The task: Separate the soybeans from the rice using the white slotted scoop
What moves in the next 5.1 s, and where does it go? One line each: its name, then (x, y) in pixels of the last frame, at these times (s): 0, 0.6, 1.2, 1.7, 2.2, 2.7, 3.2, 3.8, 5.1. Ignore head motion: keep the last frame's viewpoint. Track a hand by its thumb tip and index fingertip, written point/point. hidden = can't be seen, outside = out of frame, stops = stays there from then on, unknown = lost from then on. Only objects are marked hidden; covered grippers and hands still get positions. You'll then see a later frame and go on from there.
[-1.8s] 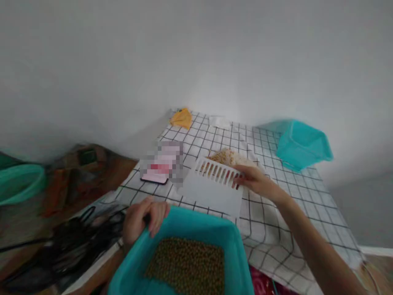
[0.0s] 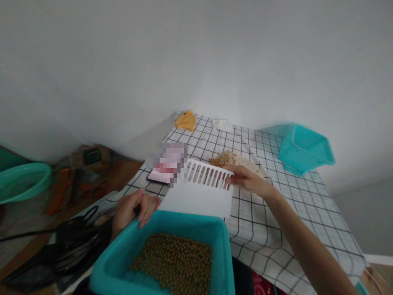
white slotted scoop: (201, 190) (206, 182) (230, 166) (263, 145) (264, 148) (265, 141) (256, 148) (251, 151) (250, 153)
teal plastic tub of soybeans: (168, 261) (169, 260) (173, 259) (203, 253) (209, 239) (209, 239) (210, 240) (212, 241) (211, 243)
left hand: (147, 190)/(137, 222) (145, 189)/(136, 223) (150, 189)/(141, 222) (179, 186)/(177, 222) (176, 190)/(179, 223) (175, 191)/(178, 224) (177, 192)/(181, 225) (177, 193)/(181, 228) (177, 193)/(178, 229)
right hand: (221, 183)/(216, 182) (222, 177)/(216, 175) (251, 165)/(247, 160) (284, 139)/(275, 141) (278, 144)/(276, 150) (275, 147)/(276, 145) (269, 148)/(263, 147) (264, 150)/(258, 150) (267, 150)/(261, 152)

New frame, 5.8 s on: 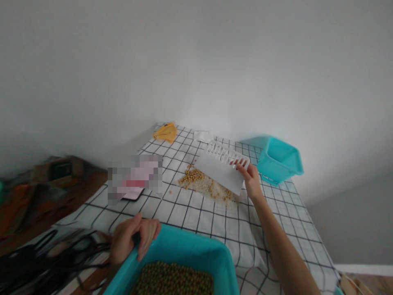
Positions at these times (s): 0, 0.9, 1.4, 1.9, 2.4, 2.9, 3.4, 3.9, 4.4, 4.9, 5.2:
white slotted scoop: (223, 167) (216, 173) (219, 169) (217, 172) (222, 167) (291, 211) (255, 212) (249, 217) (246, 218) (248, 218) (244, 219)
teal plastic tub of soybeans: (175, 273) (173, 275) (173, 280) (172, 286) (176, 290) outside outside outside outside stops
left hand: (141, 211)/(140, 254) (139, 214)/(141, 257) (139, 214)/(141, 255) (142, 213)/(141, 254) (149, 214)/(144, 257) (189, 223)/(192, 269) (193, 221)/(193, 265) (191, 223)/(194, 268) (191, 222)/(193, 266) (190, 224)/(192, 267) (189, 228)/(191, 273)
right hand: (237, 164)/(231, 166) (231, 169)/(226, 172) (236, 168)/(233, 172) (233, 169)/(230, 173) (239, 165)/(235, 167) (319, 219)/(320, 229) (273, 209)/(268, 210) (266, 215)/(263, 217) (263, 215)/(258, 215) (265, 214)/(262, 214) (261, 215)/(261, 216)

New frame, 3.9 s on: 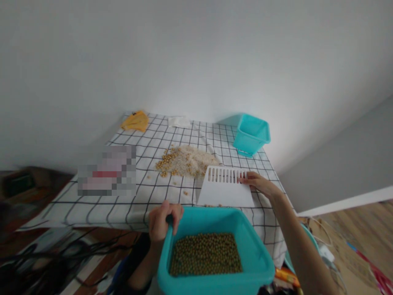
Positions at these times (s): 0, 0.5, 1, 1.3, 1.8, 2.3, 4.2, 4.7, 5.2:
white slotted scoop: (226, 187) (223, 187) (224, 187) (222, 189) (224, 186) (226, 178) (208, 195) (215, 177) (231, 156)
teal plastic tub of soybeans: (212, 250) (212, 251) (211, 252) (210, 253) (210, 254) (209, 254) (171, 213) (171, 229) (159, 245)
left hand: (167, 199)/(175, 234) (168, 198)/(175, 232) (167, 200)/(174, 233) (166, 204)/(173, 238) (168, 202)/(175, 235) (167, 201)/(174, 235) (131, 204)/(143, 242) (132, 201)/(138, 239) (113, 204)/(118, 237)
right hand: (239, 182)/(238, 185) (235, 182)/(234, 184) (237, 181)/(236, 182) (234, 182)/(236, 184) (238, 180)/(235, 180) (241, 174)/(239, 174) (221, 184)/(218, 183) (227, 171)/(225, 168) (243, 160)/(242, 159)

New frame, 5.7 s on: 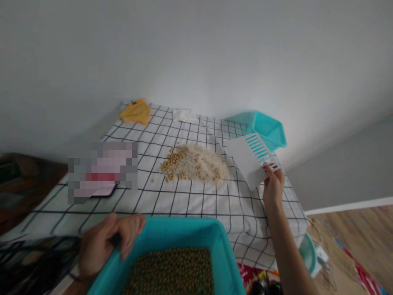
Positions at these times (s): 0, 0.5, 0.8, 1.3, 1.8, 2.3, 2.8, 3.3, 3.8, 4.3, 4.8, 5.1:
white slotted scoop: (252, 159) (248, 164) (247, 163) (248, 164) (250, 166) (251, 167) (263, 189) (256, 194) stops
teal plastic tub of soybeans: (172, 266) (172, 267) (172, 267) (172, 268) (187, 268) (194, 271) stops
left hand: (115, 212)/(122, 255) (116, 213)/(123, 254) (116, 213)/(123, 256) (121, 211)/(125, 252) (143, 208)/(148, 250) (149, 203)/(153, 245) (147, 203)/(152, 243) (147, 205)/(153, 244) stops
right hand: (266, 165)/(266, 166) (263, 167)/(263, 168) (263, 167)/(263, 169) (264, 167)/(264, 168) (265, 168)/(265, 169) (268, 168)/(269, 172) (281, 193)/(282, 197) (275, 198)/(275, 199) (275, 197)/(275, 201) (275, 197)/(274, 200) stops

